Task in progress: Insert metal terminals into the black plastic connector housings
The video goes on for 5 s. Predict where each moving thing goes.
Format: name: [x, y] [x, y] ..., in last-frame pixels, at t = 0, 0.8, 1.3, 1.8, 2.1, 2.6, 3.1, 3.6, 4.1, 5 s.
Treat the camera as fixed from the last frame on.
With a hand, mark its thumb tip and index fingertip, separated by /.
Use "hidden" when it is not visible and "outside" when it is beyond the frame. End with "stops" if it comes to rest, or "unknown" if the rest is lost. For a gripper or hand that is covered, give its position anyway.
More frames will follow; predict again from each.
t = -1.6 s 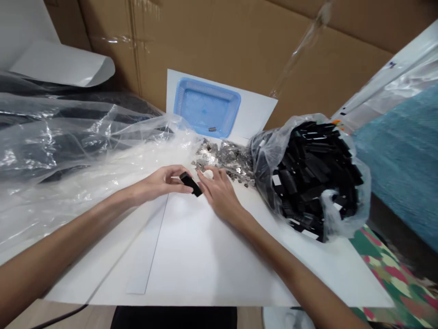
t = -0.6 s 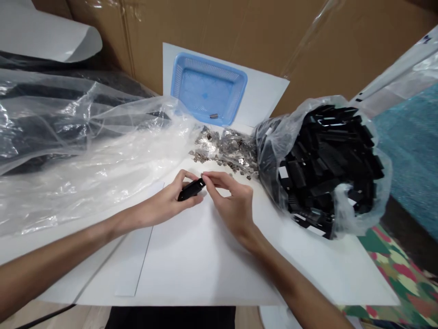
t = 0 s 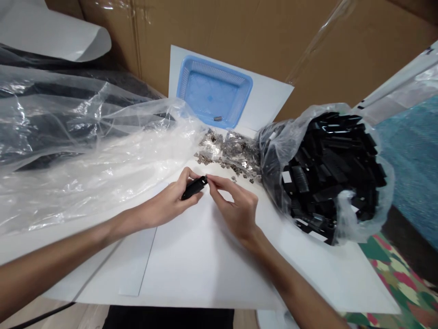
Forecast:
black plastic connector housing: [194, 187] [193, 187] [197, 195] [197, 193] [198, 194] [194, 191] [200, 193] [200, 197] [199, 195] [196, 187]
left hand: [206, 191]/[199, 186] [204, 192]/[198, 187] [206, 202]/[198, 197] [206, 201]/[199, 195] [207, 199]/[199, 196] [205, 195]/[195, 193] [206, 200]/[199, 197] [207, 204]/[203, 200] [206, 202]/[206, 195] [210, 189]/[213, 182]
right hand: [212, 182]/[203, 179] [206, 184]/[204, 177] [207, 189]/[205, 188] [209, 186]/[210, 190] [211, 187]/[208, 190] [206, 194]/[199, 188] [209, 187]/[206, 191] [210, 193]/[211, 197] [209, 197]/[204, 187] [211, 188]/[207, 178]

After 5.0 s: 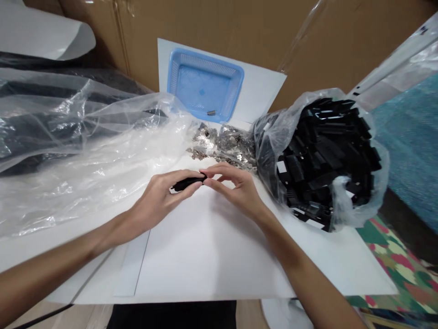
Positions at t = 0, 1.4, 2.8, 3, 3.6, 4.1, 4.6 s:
black plastic connector housing: [188, 183] [199, 156] hidden hidden hidden hidden hidden
small carrier bag of black housings: [320, 160] [320, 160] [320, 160] [325, 154] [331, 142] [335, 133] [341, 133]
left hand: [201, 184]/[206, 177] [191, 162]/[180, 159] [190, 182]/[183, 179] [191, 183]/[185, 177] [192, 184]/[186, 176] [191, 185]/[186, 177] [201, 183]/[199, 178]
right hand: [203, 183]/[199, 173] [212, 159]/[207, 155] [332, 183]/[343, 189] [371, 186]/[371, 204] unknown

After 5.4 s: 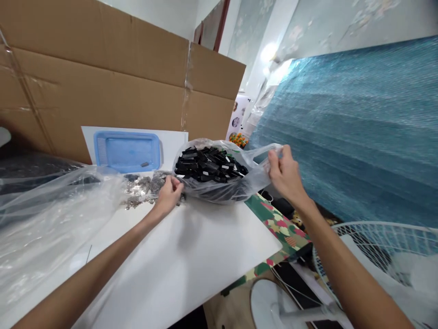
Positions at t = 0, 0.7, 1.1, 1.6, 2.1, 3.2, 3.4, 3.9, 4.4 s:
small carrier bag of black housings: [214, 171] [221, 171] [218, 175] [221, 185] stops
large clear plastic bag of black housings: [48, 227] [48, 227] [48, 227] [48, 227] [48, 227] [48, 227] outside outside outside
left hand: [186, 181]/[182, 182] [211, 191]/[196, 173] [208, 203]/[189, 178] [179, 219]/[177, 207] [122, 228]/[120, 231] [35, 228]/[43, 226] [18, 226]/[22, 211] [67, 200]/[42, 180] [80, 203]/[76, 196]
right hand: [269, 148]/[274, 158] [279, 149]/[284, 151] [233, 191]/[245, 174] [205, 232]/[201, 229] [191, 211]/[194, 208] [166, 224]/[168, 223] [164, 226]/[167, 225] stops

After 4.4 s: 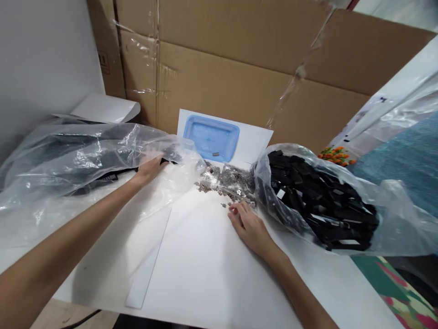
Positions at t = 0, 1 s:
large clear plastic bag of black housings: [103, 174] [98, 153]
left hand: [167, 162]/[164, 156] [151, 102]/[142, 105]

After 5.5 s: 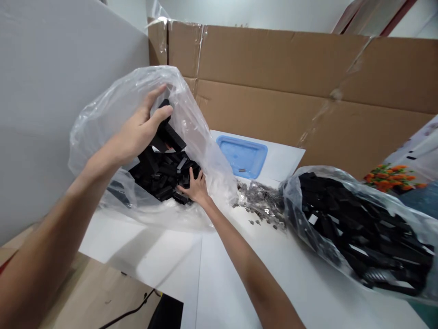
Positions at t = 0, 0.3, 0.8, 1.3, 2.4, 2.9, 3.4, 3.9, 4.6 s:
large clear plastic bag of black housings: [147, 151] [153, 152] [144, 167] [154, 183] [174, 167] [167, 160] [149, 163] [153, 157] [173, 160]
larger handful of black housings: [166, 133] [159, 129] [178, 203] [171, 224] [170, 184] [165, 164] [124, 141] [185, 174] [231, 231]
smaller handful of black housings: hidden hidden hidden hidden [241, 163] [222, 147] [223, 160] [236, 193] [256, 245]
left hand: [170, 105]/[165, 88] [167, 103]/[158, 87] [201, 182]/[200, 176] [184, 202]/[184, 202] [180, 166]/[181, 170] [176, 142]/[177, 140] [134, 122]/[133, 131] [206, 152]/[205, 154] [261, 214]/[257, 221]
right hand: [177, 186]/[192, 168] [178, 182]/[190, 165] [183, 186]/[187, 179] [192, 179]/[190, 182] [239, 156]/[244, 167] [223, 139]/[226, 148] [225, 149]/[221, 158] unknown

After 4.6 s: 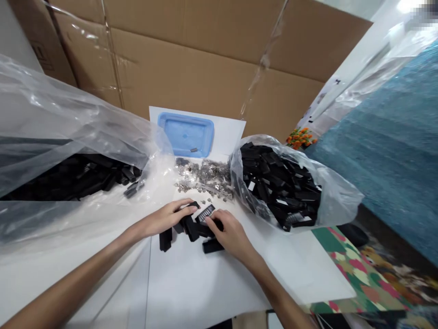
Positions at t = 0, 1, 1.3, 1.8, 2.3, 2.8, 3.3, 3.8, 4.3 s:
large clear plastic bag of black housings: [79, 160] [79, 160] [79, 160] [79, 160] [48, 157] [27, 168] [6, 170] outside [9, 162]
smaller handful of black housings: [209, 228] [216, 223] [216, 236] stops
blue plastic basket: [186, 134] [186, 134] [186, 134] [186, 134] [181, 136] [175, 124] [157, 176] [146, 186] [142, 183]
left hand: [200, 205]/[200, 212] [160, 177]/[157, 170] [161, 188]/[161, 186] [157, 186]/[158, 173] [143, 180]/[141, 166] [129, 174]/[127, 163] [116, 167]/[114, 157] [116, 169]/[116, 159] [120, 166]/[124, 162]
right hand: [207, 217]/[212, 227] [170, 241]/[170, 214] [190, 171]/[189, 168] [189, 151]/[191, 146] [200, 143]/[206, 141] [203, 119]/[204, 114] [171, 143]/[166, 140] [159, 157]/[156, 153] [190, 176]/[190, 167]

